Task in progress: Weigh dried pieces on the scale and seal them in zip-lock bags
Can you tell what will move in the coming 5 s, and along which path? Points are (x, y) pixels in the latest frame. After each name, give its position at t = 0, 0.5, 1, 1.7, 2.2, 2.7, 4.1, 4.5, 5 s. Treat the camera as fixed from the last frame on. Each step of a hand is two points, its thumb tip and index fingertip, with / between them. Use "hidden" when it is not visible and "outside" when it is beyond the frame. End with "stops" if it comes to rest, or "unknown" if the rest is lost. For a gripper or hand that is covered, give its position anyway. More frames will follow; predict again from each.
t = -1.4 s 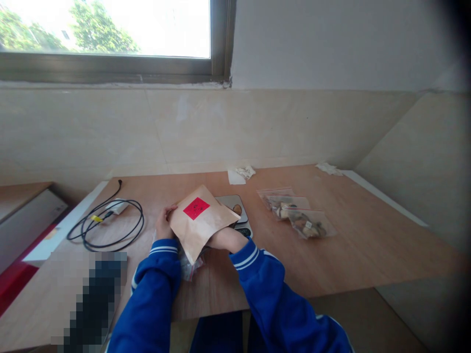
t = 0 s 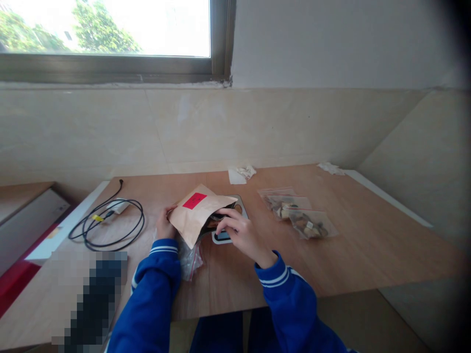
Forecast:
dark round dried peel piece: (216, 220) (210, 224) (227, 218) stops
orange-brown dried peel cluster: hidden hidden hidden hidden hidden hidden hidden (211, 231) (242, 215)
right hand: (227, 223)/(217, 236) (220, 222)/(213, 225) (239, 221)/(233, 218) (229, 224)/(214, 225) (191, 229)/(184, 215) (195, 230)/(188, 215) (198, 243)/(190, 223) (204, 233)/(199, 222) (240, 218)/(239, 211)

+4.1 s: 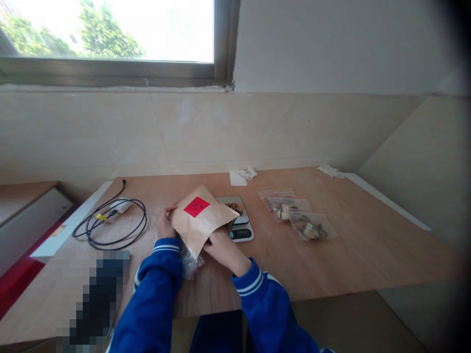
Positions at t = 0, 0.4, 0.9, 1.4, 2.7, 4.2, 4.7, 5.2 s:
brown paper pouch with red label: (200, 218) (198, 214) (199, 212) (187, 191) (186, 191) hidden (198, 214) (196, 211)
orange-brown dried peel cluster: hidden (212, 230) (243, 215) (242, 216) (237, 212) stops
right hand: (199, 242)/(192, 223) (206, 232)/(201, 222) (241, 218)/(240, 211) (241, 219)/(241, 213) (238, 191)/(234, 190) (207, 211)/(202, 213) (192, 221)/(186, 210) (204, 224)/(195, 214)

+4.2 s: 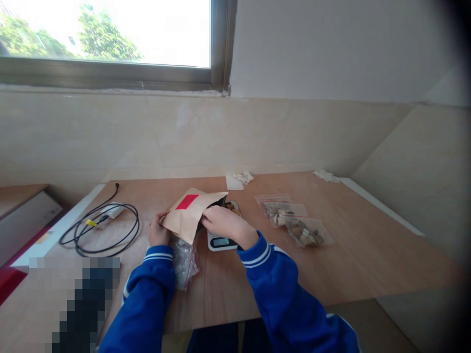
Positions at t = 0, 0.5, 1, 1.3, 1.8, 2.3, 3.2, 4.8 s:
brown paper pouch with red label: hidden (193, 220) (191, 217) (191, 216) (190, 209) (185, 198) hidden (176, 188)
small tan dried peel piece: hidden hidden hidden hidden (229, 214) (245, 217) (236, 202) hidden
right hand: (201, 218)/(196, 219) (186, 228)/(181, 215) (199, 231)/(189, 220) (206, 224)/(197, 222) (241, 217)/(235, 210) (253, 219)/(253, 218) (235, 202)/(231, 202) (249, 200)/(245, 199)

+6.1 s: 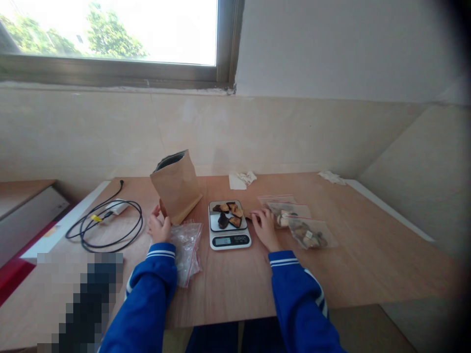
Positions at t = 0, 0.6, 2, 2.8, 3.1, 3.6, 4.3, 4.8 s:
brown paper pouch with red label: (177, 187) (177, 187) (188, 193) (196, 216) (198, 219) (195, 215) (194, 207) (188, 194)
long curved dried peel piece: (249, 218) (251, 219) (258, 224) stops
left hand: (167, 216)/(160, 208) (170, 232)/(174, 234) (177, 217)/(172, 209) stops
right hand: (254, 217)/(252, 215) (251, 218)/(251, 215) (258, 215)/(252, 208) (195, 230)/(187, 219) unknown

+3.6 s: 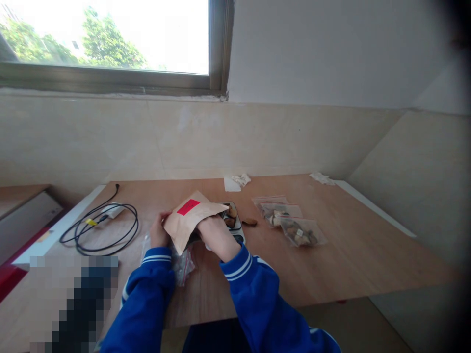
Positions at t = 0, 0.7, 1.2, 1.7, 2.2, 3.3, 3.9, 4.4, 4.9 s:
brown paper pouch with red label: (191, 218) (190, 209) (184, 197) (178, 192) (178, 192) (173, 189) stops
dark dried peel piece: hidden (219, 210) (221, 214) (212, 214) (213, 219) stops
small dark dried peel piece: hidden hidden hidden hidden (211, 210) (211, 210) (195, 208) (195, 209) hidden
left hand: (173, 222)/(172, 215) (176, 222)/(172, 214) (174, 220)/(170, 213) (174, 219)/(167, 211) (174, 219)/(165, 210) (198, 220)/(200, 215) (192, 213)/(191, 212) (192, 214)/(191, 212) (201, 226)/(202, 217)

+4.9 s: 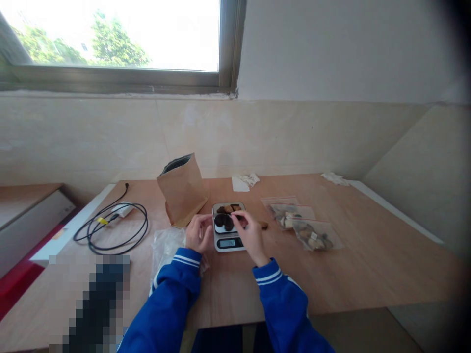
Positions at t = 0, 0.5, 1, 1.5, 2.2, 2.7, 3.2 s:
empty clear zip-lock bag: (203, 261) (203, 261) (189, 251) (188, 247) (193, 252) (199, 225) (193, 227)
left hand: (210, 226)/(211, 217) (200, 226)/(204, 226) (193, 260)/(195, 248) (195, 256)/(193, 244) (173, 252)/(173, 251) (185, 221)/(186, 221) (180, 226)/(181, 226)
right hand: (235, 217)/(233, 216) (259, 225)/(254, 222) (263, 228)/(258, 222) (269, 234)/(261, 228) (221, 250)/(218, 258) (254, 231)/(249, 226) (237, 223)/(240, 205)

